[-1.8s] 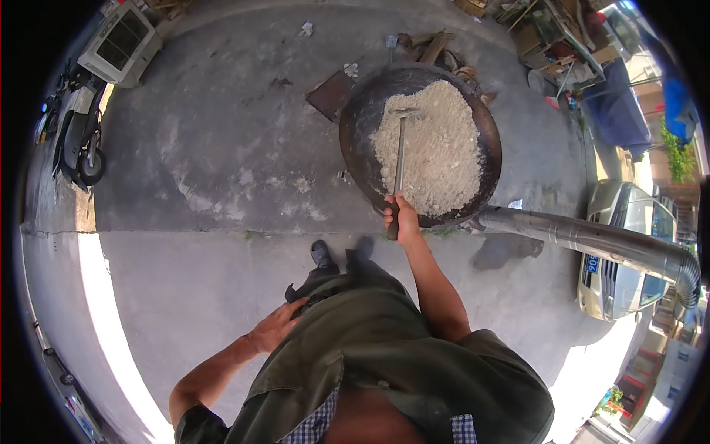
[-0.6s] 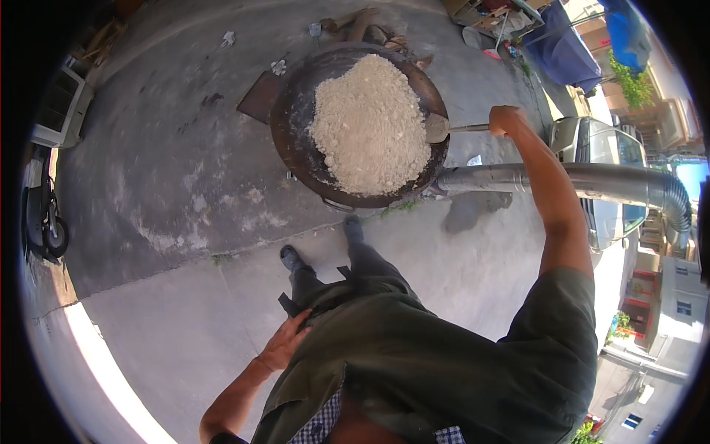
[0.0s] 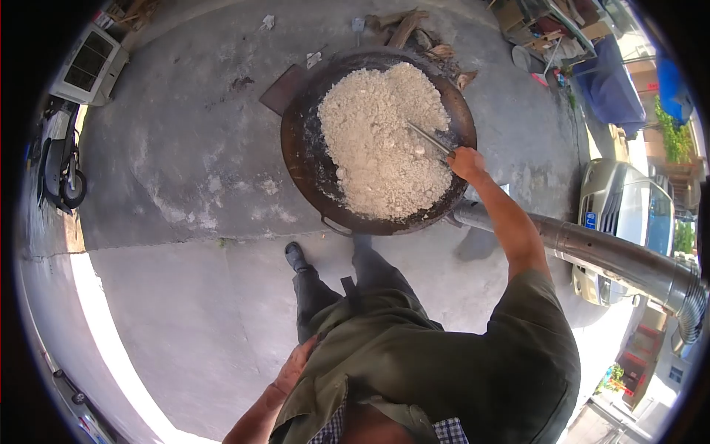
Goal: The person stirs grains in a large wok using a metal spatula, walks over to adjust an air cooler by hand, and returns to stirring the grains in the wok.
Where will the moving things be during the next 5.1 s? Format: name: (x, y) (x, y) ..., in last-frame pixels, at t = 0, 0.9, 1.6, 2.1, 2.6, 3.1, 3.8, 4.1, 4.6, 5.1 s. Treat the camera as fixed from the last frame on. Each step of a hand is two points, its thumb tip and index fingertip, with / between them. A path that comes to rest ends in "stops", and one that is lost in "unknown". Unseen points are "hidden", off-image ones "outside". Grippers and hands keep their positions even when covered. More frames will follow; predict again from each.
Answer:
long metal spatula: (428, 140) (449, 184) (405, 120) (467, 119) (368, 123) (463, 174) (413, 178) (414, 168) (425, 196) (455, 217)
left hand: (321, 366)/(315, 341) (270, 361)/(279, 340) (310, 360)/(310, 336) (310, 362)/(306, 330) (286, 362)/(286, 346) (269, 361)/(268, 343) (299, 357)/(299, 329) (304, 357)/(309, 329) (279, 357)/(288, 334) (265, 362)/(272, 338)
right hand: (446, 159)/(457, 159) (455, 251)/(459, 244) (439, 162)/(441, 156) (493, 145)/(499, 152) (425, 163)/(419, 144) (505, 186)/(516, 190) (413, 195)/(418, 202) (423, 178)/(415, 184) (434, 238)/(419, 236) (494, 254)/(496, 255)

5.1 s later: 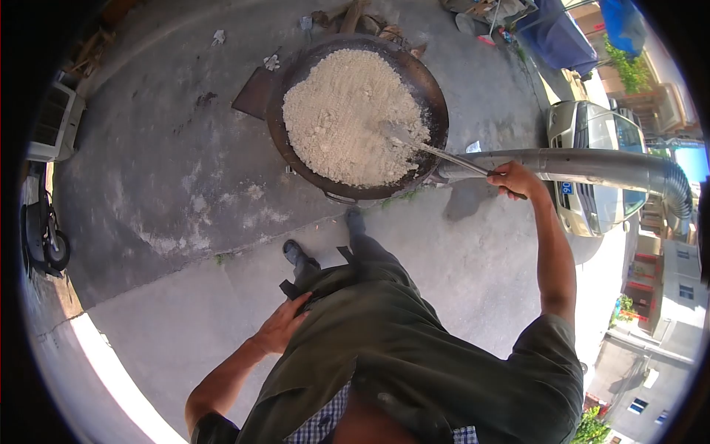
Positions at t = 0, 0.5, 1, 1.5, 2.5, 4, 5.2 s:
long metal spatula: (449, 158) (394, 161) (399, 136) (416, 169) (369, 165) (382, 165) (320, 190)
left hand: (309, 341)/(312, 310) (337, 333)/(334, 304) (335, 327)/(340, 298) (296, 343)/(303, 316) (336, 346)/(331, 321) (280, 355)/(282, 334) (204, 329)/(198, 307)
right hand: (491, 180)/(493, 181) (405, 181)/(412, 184) (412, 157)/(407, 163) (423, 206)/(411, 216) (371, 181)/(378, 180) (390, 199)/(383, 217) (327, 217)/(326, 227)

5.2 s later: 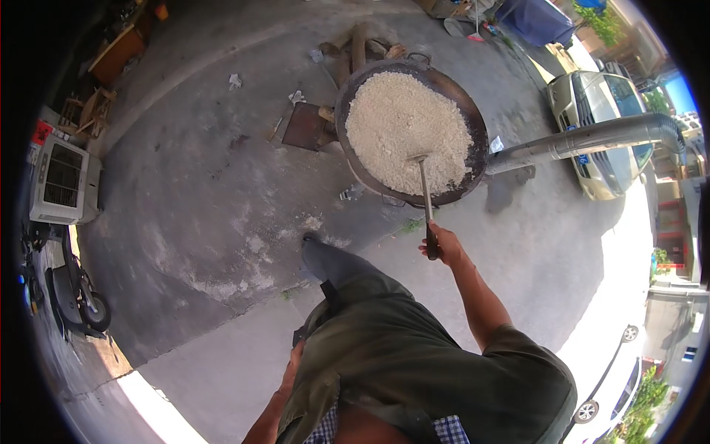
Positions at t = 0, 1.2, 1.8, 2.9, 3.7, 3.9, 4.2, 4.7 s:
long metal spatula: (426, 198) (404, 196) stops
left hand: (314, 357)/(304, 337) (148, 321)/(150, 287) (137, 308)/(141, 278) stops
right hand: (431, 221)/(427, 231) (236, 334)/(218, 297) (220, 336)/(211, 300) (215, 335)/(199, 294) (216, 332)/(202, 296) (217, 331)/(204, 296) stops

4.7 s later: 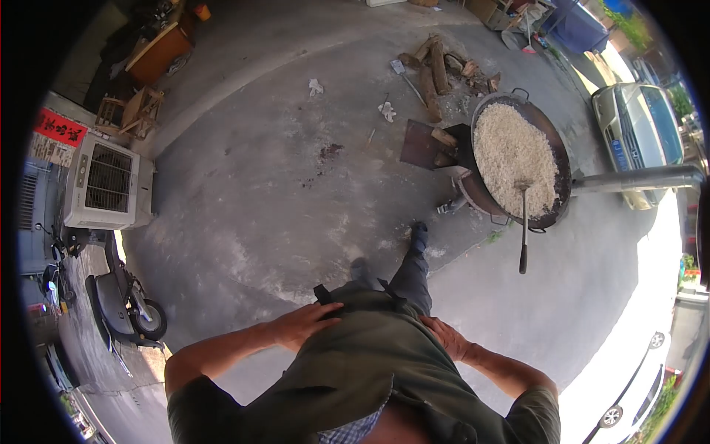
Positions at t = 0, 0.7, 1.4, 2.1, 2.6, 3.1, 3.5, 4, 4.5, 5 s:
left hand: (321, 351)/(342, 320) (321, 355)/(339, 320) (318, 352)/(335, 319) (317, 352)/(334, 317) (317, 353)/(335, 318) (319, 355)/(336, 319) (317, 354)/(335, 319) (295, 350)/(313, 314) (257, 315)/(258, 286) (133, 210)/(128, 203)
right hand: (422, 352)/(418, 325) (423, 348)/(415, 327) (417, 340)/(410, 319) (416, 340)/(410, 317) (420, 344)/(414, 320) (423, 348)/(415, 325) (421, 347)/(414, 324) (404, 341)/(394, 314) (355, 287)/(313, 246) (214, 180)/(187, 169)

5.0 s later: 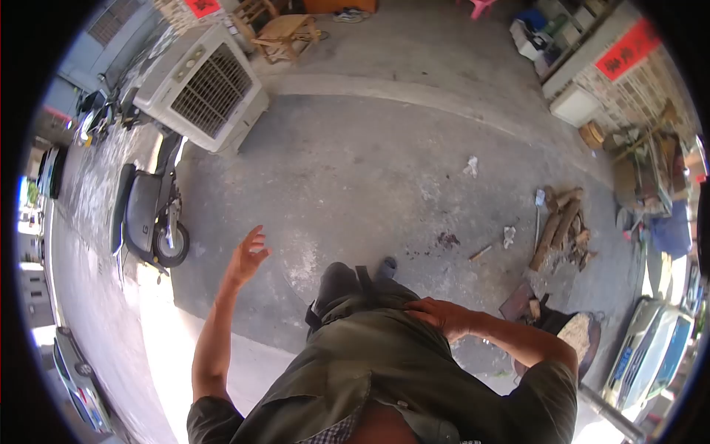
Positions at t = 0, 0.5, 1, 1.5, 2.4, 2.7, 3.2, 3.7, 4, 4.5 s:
left hand: (272, 251)/(263, 227) (206, 114)/(210, 117) (183, 104)/(186, 105) (181, 102)/(184, 99) (213, 117)/(220, 122) (181, 106)/(184, 106) (179, 102)/(183, 99) (180, 103)/(182, 101) (184, 100)/(187, 100) (251, 149)/(252, 155)
right hand: (429, 347)/(406, 311) (332, 267)/(326, 228) (241, 208)/(250, 190) (230, 183)/(238, 165) (202, 221)/(220, 192) (223, 227)/(238, 210) (224, 210)/(232, 191) (222, 204)/(230, 183) (214, 214)/(227, 186) (201, 239)/(223, 210)

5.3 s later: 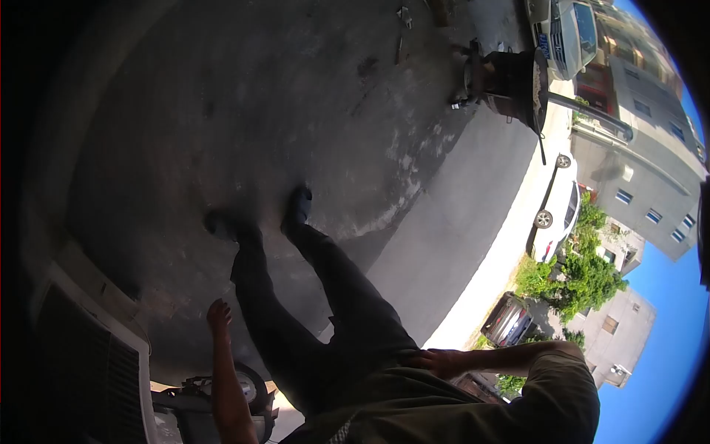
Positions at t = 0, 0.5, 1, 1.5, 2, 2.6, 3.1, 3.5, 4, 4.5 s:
long metal spatula: (541, 147) (541, 147) (541, 147) (541, 147) (541, 147) (547, 134) (569, 129) (578, 129) (544, 105) (554, 116)
left hand: (221, 301)/(220, 297) (252, 225)/(249, 225) (440, 183)/(433, 179) (506, 136)/(498, 133) (504, 163)/(498, 162) (515, 170)/(511, 169) (523, 147)/(518, 145) (504, 182)/(499, 181) (523, 175)/(522, 172) (533, 171)/(528, 168)
right hand: (426, 383)/(405, 371) (483, 336)/(481, 315) (513, 232)/(509, 230) (515, 221)/(506, 221) (548, 185)/(539, 186) (550, 150)/(546, 152) (576, 149)/(574, 148) (588, 135)/(587, 131) (551, 116)/(550, 115) (560, 127)/(557, 129)

